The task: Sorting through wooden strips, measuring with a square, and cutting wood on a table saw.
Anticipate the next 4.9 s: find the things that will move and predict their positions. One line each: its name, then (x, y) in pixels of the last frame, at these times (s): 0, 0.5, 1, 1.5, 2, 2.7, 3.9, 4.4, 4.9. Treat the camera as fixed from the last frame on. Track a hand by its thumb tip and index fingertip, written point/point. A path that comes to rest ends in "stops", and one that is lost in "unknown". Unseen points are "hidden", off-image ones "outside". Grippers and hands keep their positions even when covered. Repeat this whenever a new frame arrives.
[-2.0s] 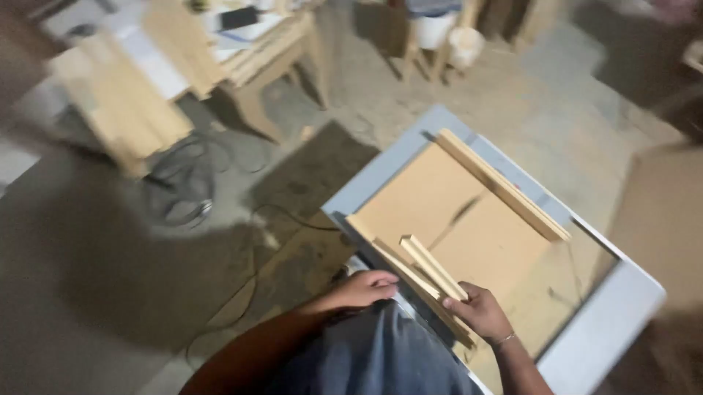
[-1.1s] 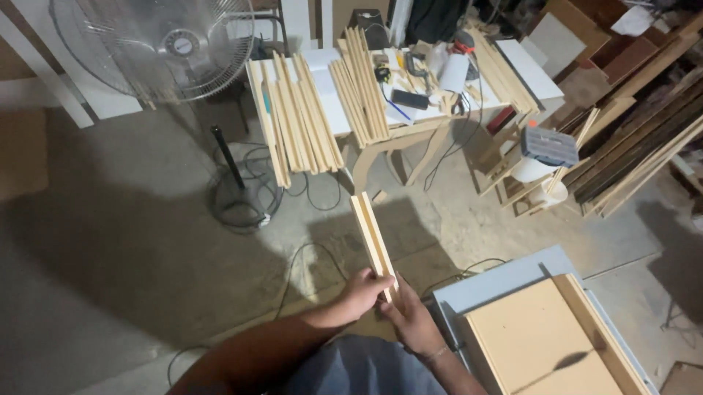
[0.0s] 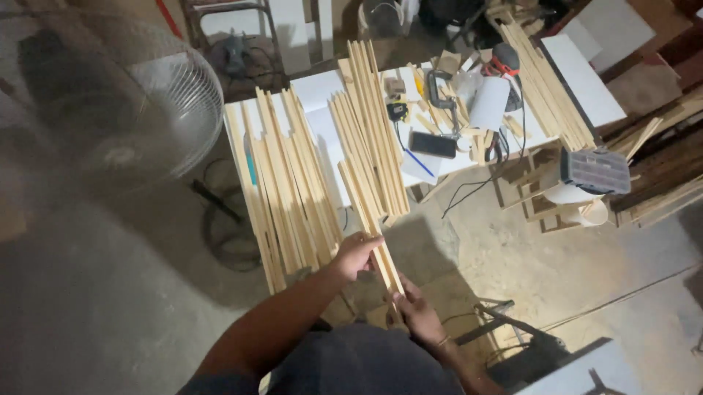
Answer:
bunch of grooved wooden strips: (371, 233) (344, 183) (342, 186) (336, 190) stops
left hand: (384, 238)/(378, 244) (337, 204)/(327, 202) (296, 242)/(296, 244) (300, 255)/(302, 262) (309, 270)/(310, 274) (310, 267)/(312, 271) (304, 261)/(305, 268) (351, 223)/(345, 216) (373, 218)/(366, 197)
right hand: (394, 291)/(392, 272) (358, 230)/(365, 222) (359, 232)/(364, 224) (360, 235)/(362, 229) (359, 233)/(361, 225) (384, 208)/(381, 210) (371, 216)/(381, 225) (371, 218)/(377, 222) (378, 217)/(377, 221)

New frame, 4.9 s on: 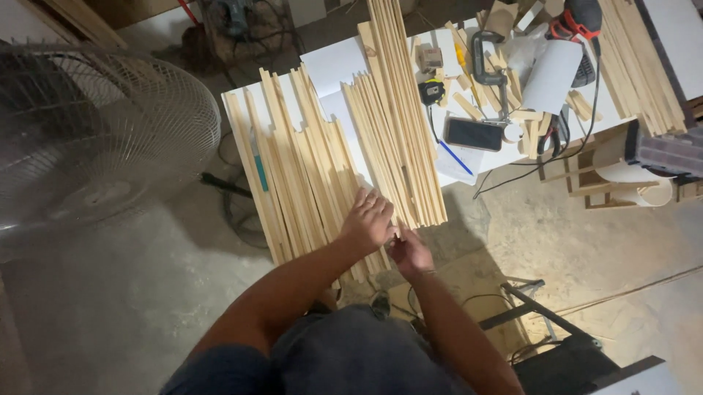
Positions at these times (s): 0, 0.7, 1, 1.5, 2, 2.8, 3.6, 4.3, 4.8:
small bunch of thin wooden strips: (368, 158) (366, 155) (368, 158) (367, 162) (380, 180) (470, 287) (549, 376) (549, 358) (520, 336)
left hand: (397, 233)/(390, 209) (391, 209)/(385, 212) (396, 215)/(388, 220) (389, 222)/(381, 220) (393, 206)/(383, 208) (487, 309)/(490, 298) outside (598, 380)/(581, 369) (580, 319)/(560, 324)
right hand: (402, 225)/(401, 228) (407, 235)/(409, 236) (408, 235)/(407, 235) (411, 241)/(401, 244) (411, 248)/(400, 247) (450, 319)/(443, 307) (482, 367)/(508, 348) (497, 382)/(509, 342) (491, 349)/(487, 319)

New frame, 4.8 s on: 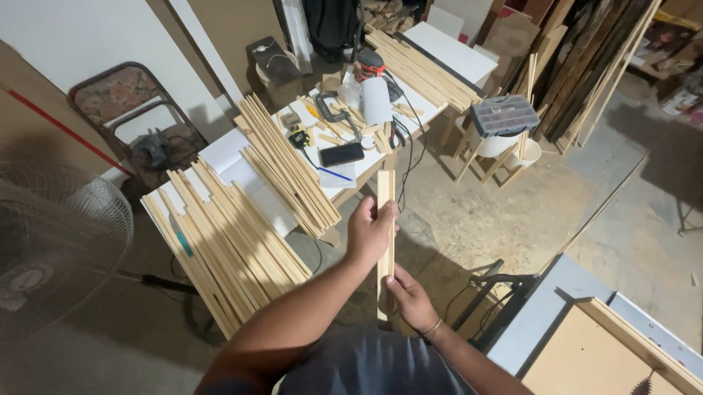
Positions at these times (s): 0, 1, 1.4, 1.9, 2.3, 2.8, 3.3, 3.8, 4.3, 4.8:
small bunch of thin wooden strips: (386, 247) (387, 241) (386, 242) (381, 251) (372, 249) (314, 246) (280, 230) (284, 202) (271, 203) (271, 203)
left hand: (393, 204)/(388, 216) (385, 208)/(397, 204) (384, 208)/(396, 205) (383, 209)/(386, 213) (357, 208)/(381, 216) (286, 203)/(289, 226) (264, 196)/(266, 207) (263, 263)/(268, 270) (201, 283)/(193, 288) (212, 294)/(201, 294)
right hand: (388, 278)/(382, 260) (387, 281)/(389, 274) (386, 281)/(389, 276) (389, 277)/(380, 272) (381, 283)/(365, 294) (368, 301)/(366, 303) (325, 281)/(334, 280) (323, 254)/(333, 257) (325, 252)/(331, 252) (355, 299)/(360, 314)

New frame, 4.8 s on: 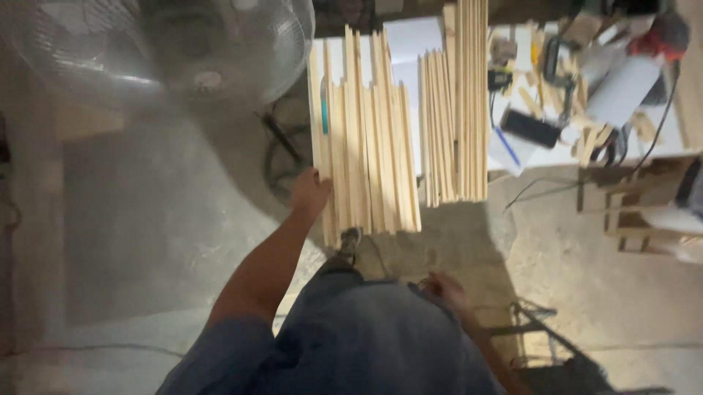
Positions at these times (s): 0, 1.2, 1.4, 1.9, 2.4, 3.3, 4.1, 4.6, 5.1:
long wooden strip: (320, 145) (319, 146) (317, 145) (316, 139) (327, 127) outside outside outside outside
shorter notched wooden strip: (339, 162) (339, 162) (339, 162) (343, 171) (405, 236) outside outside outside outside
left hand: (328, 181)/(316, 172) (323, 185)/(314, 172) (324, 155)/(313, 150) (318, 139)/(315, 142) (316, 154)/(306, 155) (385, 373)/(391, 363) outside outside outside
right hand: (436, 270)/(433, 285) (353, 235)/(351, 237) (358, 243)/(354, 245) (356, 247)/(355, 254) (364, 328)/(365, 320) outside outside outside outside

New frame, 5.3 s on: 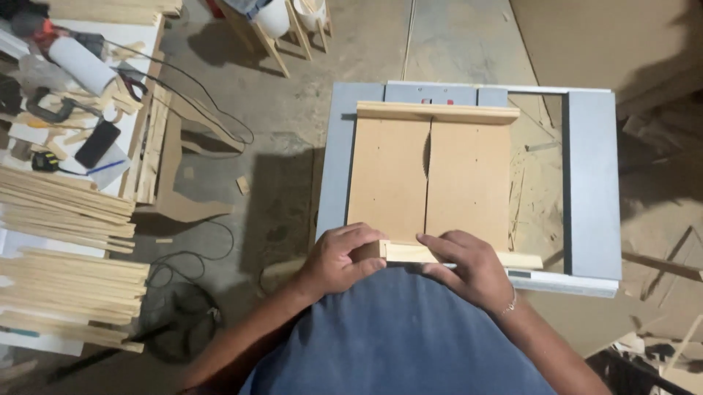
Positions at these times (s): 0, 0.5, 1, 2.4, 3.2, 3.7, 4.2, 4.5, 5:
long wooden strip: (341, 258) (309, 259) (338, 242) (343, 229) (342, 220) (276, 239) (203, 232) (359, 209) (526, 250)
shorter notched wooden strip: (459, 256) (440, 255) (400, 232) (400, 231) (414, 211) (451, 192) (448, 190) (448, 190) (456, 185)
left hand: (390, 258)/(388, 236) (371, 265)/(381, 234) (362, 223)/(371, 212) (362, 218)/(366, 213) (353, 217)/(355, 209) (282, 204)/(285, 190) outside (295, 164)/(306, 164) (404, 208)/(394, 201)
right hand: (422, 267)/(420, 240) (414, 267)/(410, 240) (389, 231)/(392, 215) (385, 230)/(386, 216) (410, 217)/(409, 206) (408, 209)/(405, 210) (428, 205)/(424, 182) (400, 253)/(390, 213) (492, 245)/(476, 232)

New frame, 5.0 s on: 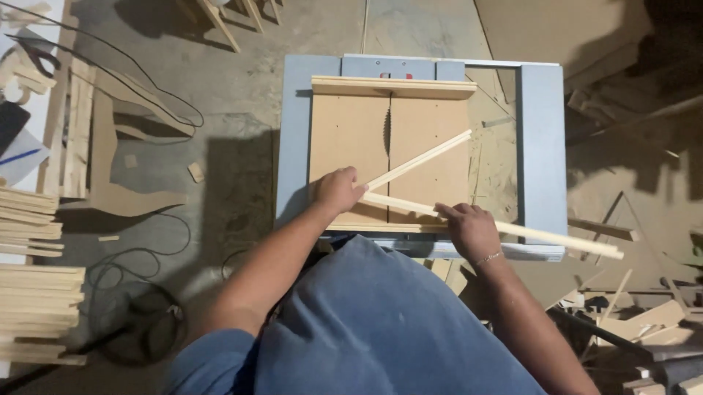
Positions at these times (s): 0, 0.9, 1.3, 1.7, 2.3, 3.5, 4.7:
long wooden strip: (483, 223) (431, 130) (429, 137) (460, 141) (458, 146) (453, 141) (442, 155)
shorter notched wooden strip: (415, 162) (342, 135) (339, 150) (331, 147) (343, 149) (329, 156) (333, 150)
left hand: (365, 188)/(354, 182) (366, 188)/(358, 189) (377, 189)/(362, 192) (373, 187)/(358, 194) (369, 185)/(367, 213) (368, 212)/(367, 203) (370, 209)/(369, 203)
right hand: (452, 220)/(436, 208) (415, 164)/(411, 162) (400, 188)/(401, 191) (402, 183)/(405, 192) (405, 192)/(401, 212) (404, 201)/(413, 186) (402, 200)/(412, 187)

